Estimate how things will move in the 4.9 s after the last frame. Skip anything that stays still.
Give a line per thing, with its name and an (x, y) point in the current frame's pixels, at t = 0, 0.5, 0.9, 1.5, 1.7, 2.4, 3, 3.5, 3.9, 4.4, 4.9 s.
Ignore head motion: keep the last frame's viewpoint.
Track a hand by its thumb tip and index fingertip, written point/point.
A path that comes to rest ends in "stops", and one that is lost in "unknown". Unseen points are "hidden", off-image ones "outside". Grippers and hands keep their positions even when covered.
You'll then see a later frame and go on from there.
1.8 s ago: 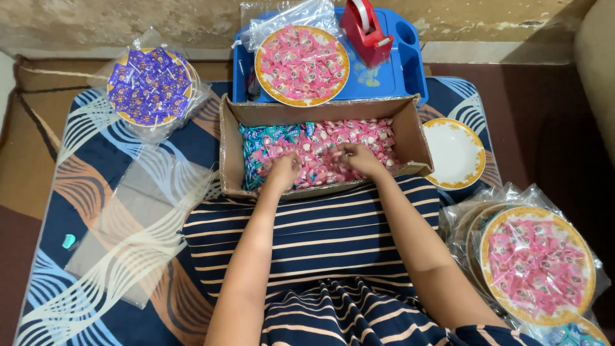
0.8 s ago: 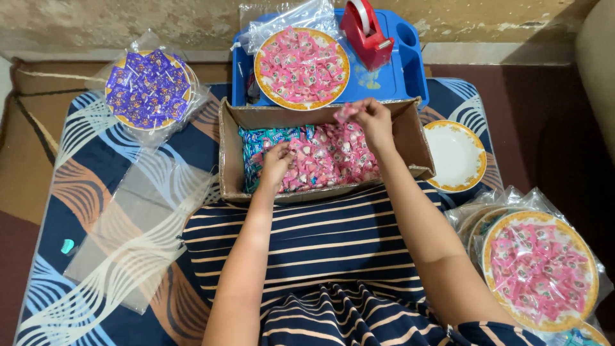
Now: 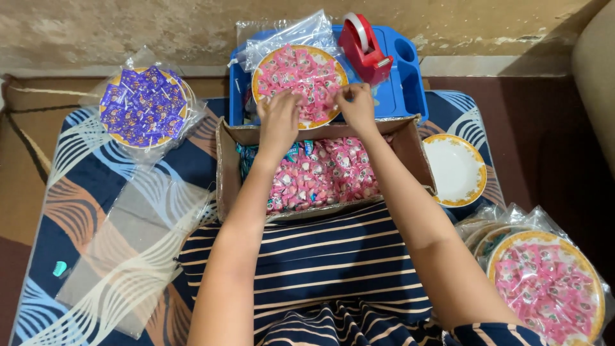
left hand: (298, 109)/(302, 101) (295, 118)/(297, 111) (288, 103)/(284, 95) (306, 117)/(306, 110) (299, 107)/(294, 95) (304, 109)/(296, 87) (300, 120)/(301, 106) (299, 129)/(298, 114) (299, 143)/(300, 133) (308, 203)/(312, 191) (291, 169)/(292, 163)
right hand: (338, 95)/(340, 96) (338, 97)/(338, 91) (335, 113)/(332, 110) (335, 116)/(332, 111) (335, 115)/(332, 107) (314, 98)/(316, 94) (324, 106)/(325, 96) (318, 106)/(316, 100) (342, 129)/(342, 130) (331, 198)/(324, 185) (338, 169)/(343, 152)

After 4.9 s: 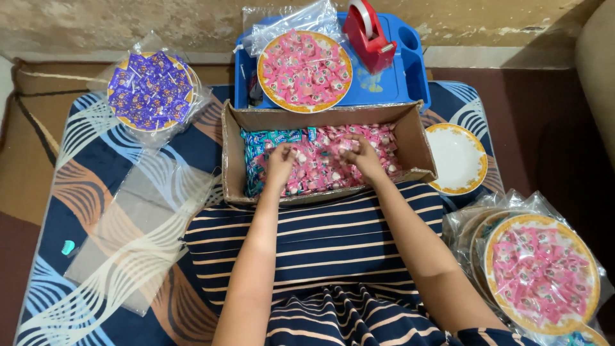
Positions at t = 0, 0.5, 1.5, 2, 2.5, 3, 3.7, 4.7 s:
handful of pink wrapped candies: (344, 147) (338, 87) (331, 87) (311, 82) hidden hidden hidden hidden
handful of pink wrapped candies: (292, 153) (290, 150) (288, 134) (281, 77) hidden hidden hidden hidden
left hand: (294, 151)/(295, 146) (293, 148)/(289, 144) (292, 136)/(281, 125) (283, 84)/(286, 71) (288, 94)/(294, 75) (273, 91)/(277, 74) (261, 69)/(259, 54) (254, 71)/(250, 56)
right hand: (340, 151)/(345, 135) (344, 94)/(344, 84) (332, 91)/(328, 78) (305, 103)/(304, 93) (303, 99)/(301, 93) (304, 114)/(297, 100) (300, 91)/(297, 73) (338, 87)/(345, 80)

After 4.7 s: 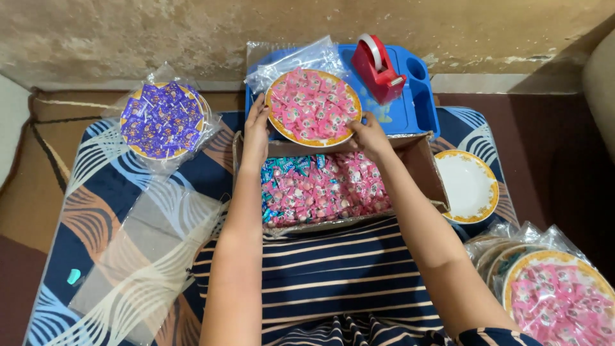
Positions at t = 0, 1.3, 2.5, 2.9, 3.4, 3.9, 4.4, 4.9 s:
yellow-rimmed plate of pink candies: (313, 108) (334, 130) (337, 114) (339, 101) (332, 99) (333, 107) (333, 107) (329, 122)
clear plastic bag: (298, 62) (298, 62) (332, 110) (349, 135) (336, 137) (339, 140) (339, 134) (329, 142)
left hand: (266, 108)/(262, 94) (302, 141)/(283, 124) (333, 164)/(344, 160) (318, 196)/(336, 195) (284, 196)/(297, 196) (291, 162)/(284, 158) (295, 147)/(294, 147) (278, 158)/(276, 157)
right hand: (348, 123)/(355, 115) (364, 153)/(378, 145) (351, 142)/(365, 131) (345, 129)/(349, 121) (339, 124)/(355, 118) (368, 231)/(353, 214) (387, 129)/(393, 122) (379, 149)/(376, 152)

